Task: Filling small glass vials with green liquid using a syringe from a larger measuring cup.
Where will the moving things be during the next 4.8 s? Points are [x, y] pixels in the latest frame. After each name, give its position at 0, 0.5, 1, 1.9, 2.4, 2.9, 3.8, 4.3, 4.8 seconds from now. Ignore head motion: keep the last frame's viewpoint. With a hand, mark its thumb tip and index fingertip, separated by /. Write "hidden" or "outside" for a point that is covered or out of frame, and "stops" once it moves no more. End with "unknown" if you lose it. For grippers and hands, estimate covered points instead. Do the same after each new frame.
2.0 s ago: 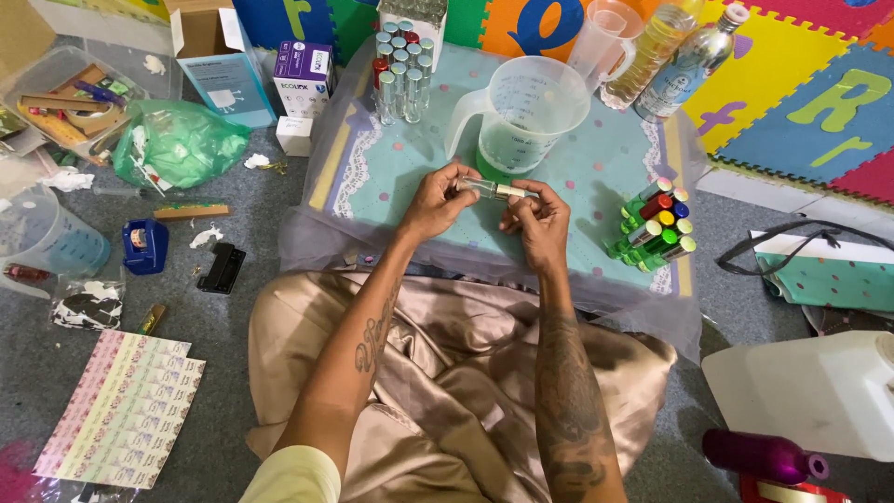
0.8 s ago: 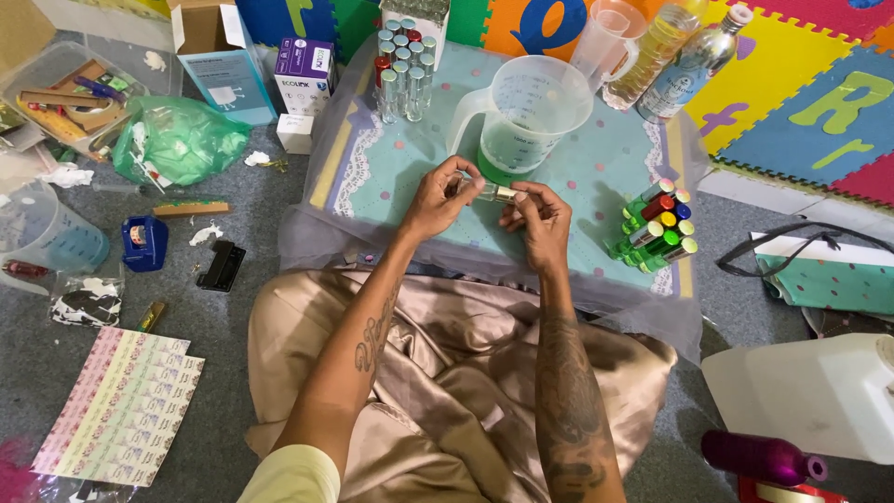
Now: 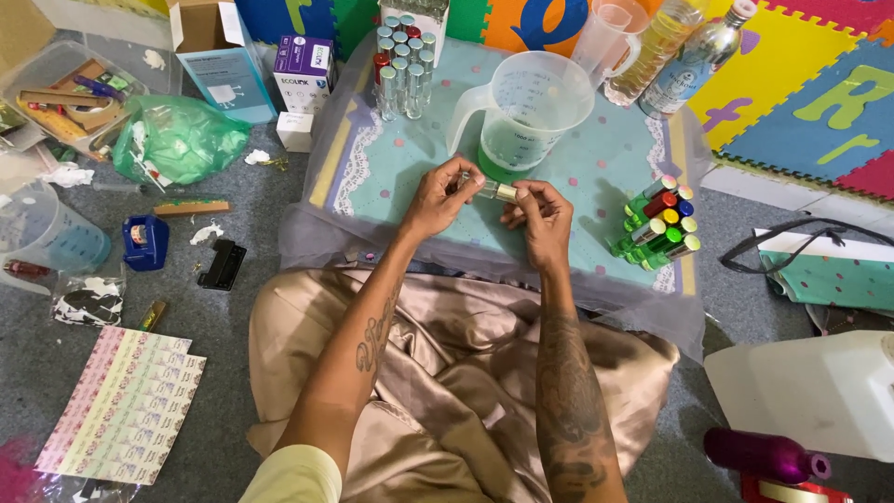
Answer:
left hand: [483, 179]/[483, 179] [485, 188]/[482, 189] [480, 182]/[484, 189] [480, 184]/[483, 183] [479, 174]/[480, 186] [480, 190]/[479, 186] [482, 189]/[482, 184] [487, 181]/[478, 198] [483, 175]/[481, 193]

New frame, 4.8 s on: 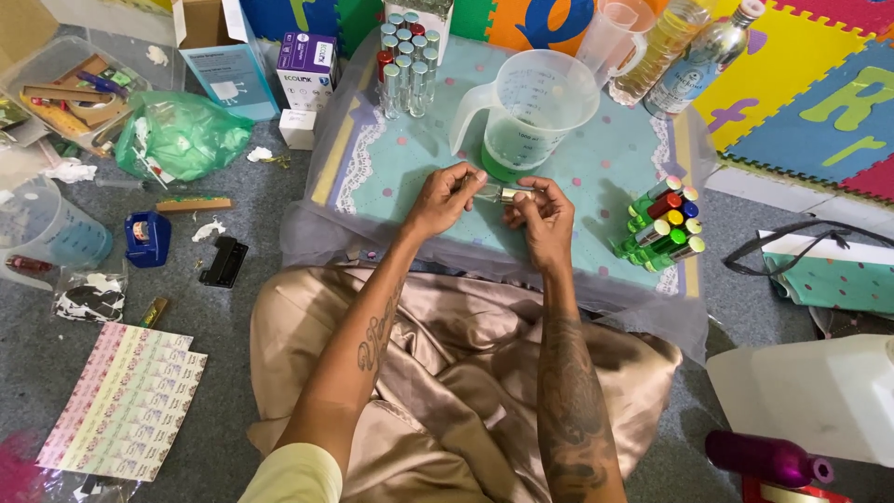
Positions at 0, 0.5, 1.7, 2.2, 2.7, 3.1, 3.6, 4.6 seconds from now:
clear glass vial: [483, 191] [480, 190] [486, 197] [484, 196] [465, 188] [474, 185] [533, 189] [571, 184]
silver spray cap: [513, 194] [513, 194] [515, 205] [515, 209] [560, 223] [583, 228] [583, 214] [584, 194]
left hand: [485, 175]/[483, 193] [486, 181]/[483, 184] [486, 184]/[473, 206] [482, 184]/[474, 203] [485, 188]/[478, 201] [491, 192]/[490, 183] [542, 193]/[553, 171] [561, 192]/[576, 160]
right hand: [516, 193]/[521, 181] [517, 193]/[518, 188] [509, 210]/[516, 199] [513, 212]/[514, 194] [562, 228]/[562, 213] [581, 236]/[589, 209] [579, 220]/[595, 202] [578, 210]/[607, 176]

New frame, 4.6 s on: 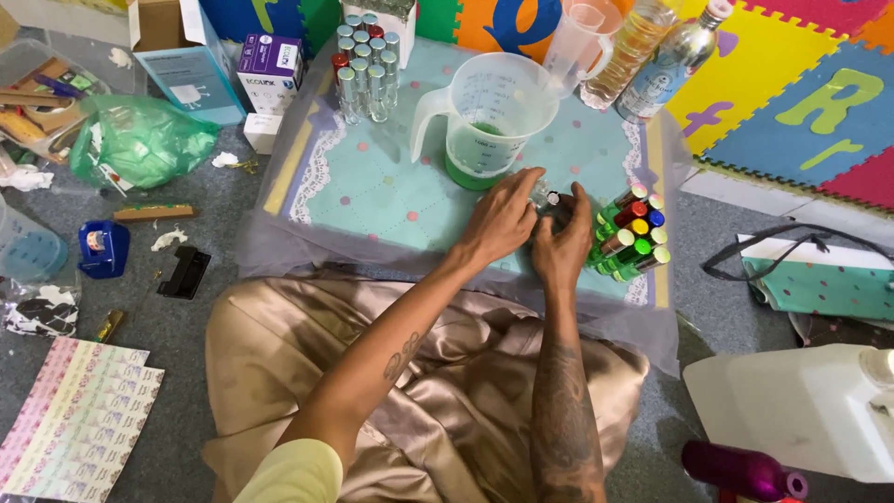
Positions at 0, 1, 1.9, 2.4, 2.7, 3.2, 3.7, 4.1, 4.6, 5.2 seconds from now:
clear glass vial with silver cap: hidden [357, 103] [458, 207] [466, 200] [460, 201] [457, 198] [460, 193] [459, 190] [456, 194] [454, 196]
left hand: [528, 201]/[544, 167] [372, 109]/[352, 105] [454, 211]/[462, 209] [460, 215]/[461, 193] [454, 205]/[453, 195] [445, 182]/[446, 201] [443, 184]/[451, 174] [448, 194]/[450, 181] [439, 182]/[447, 178] [440, 183]/[439, 192]
right hand: [548, 218]/[578, 184] [563, 223]/[580, 189] [483, 206]/[467, 210] [506, 189]/[483, 234] [497, 187]/[477, 229] [487, 193]/[476, 229] [477, 202]/[480, 187] [492, 196]/[488, 180] [472, 208]/[483, 184] [484, 200]/[477, 193]

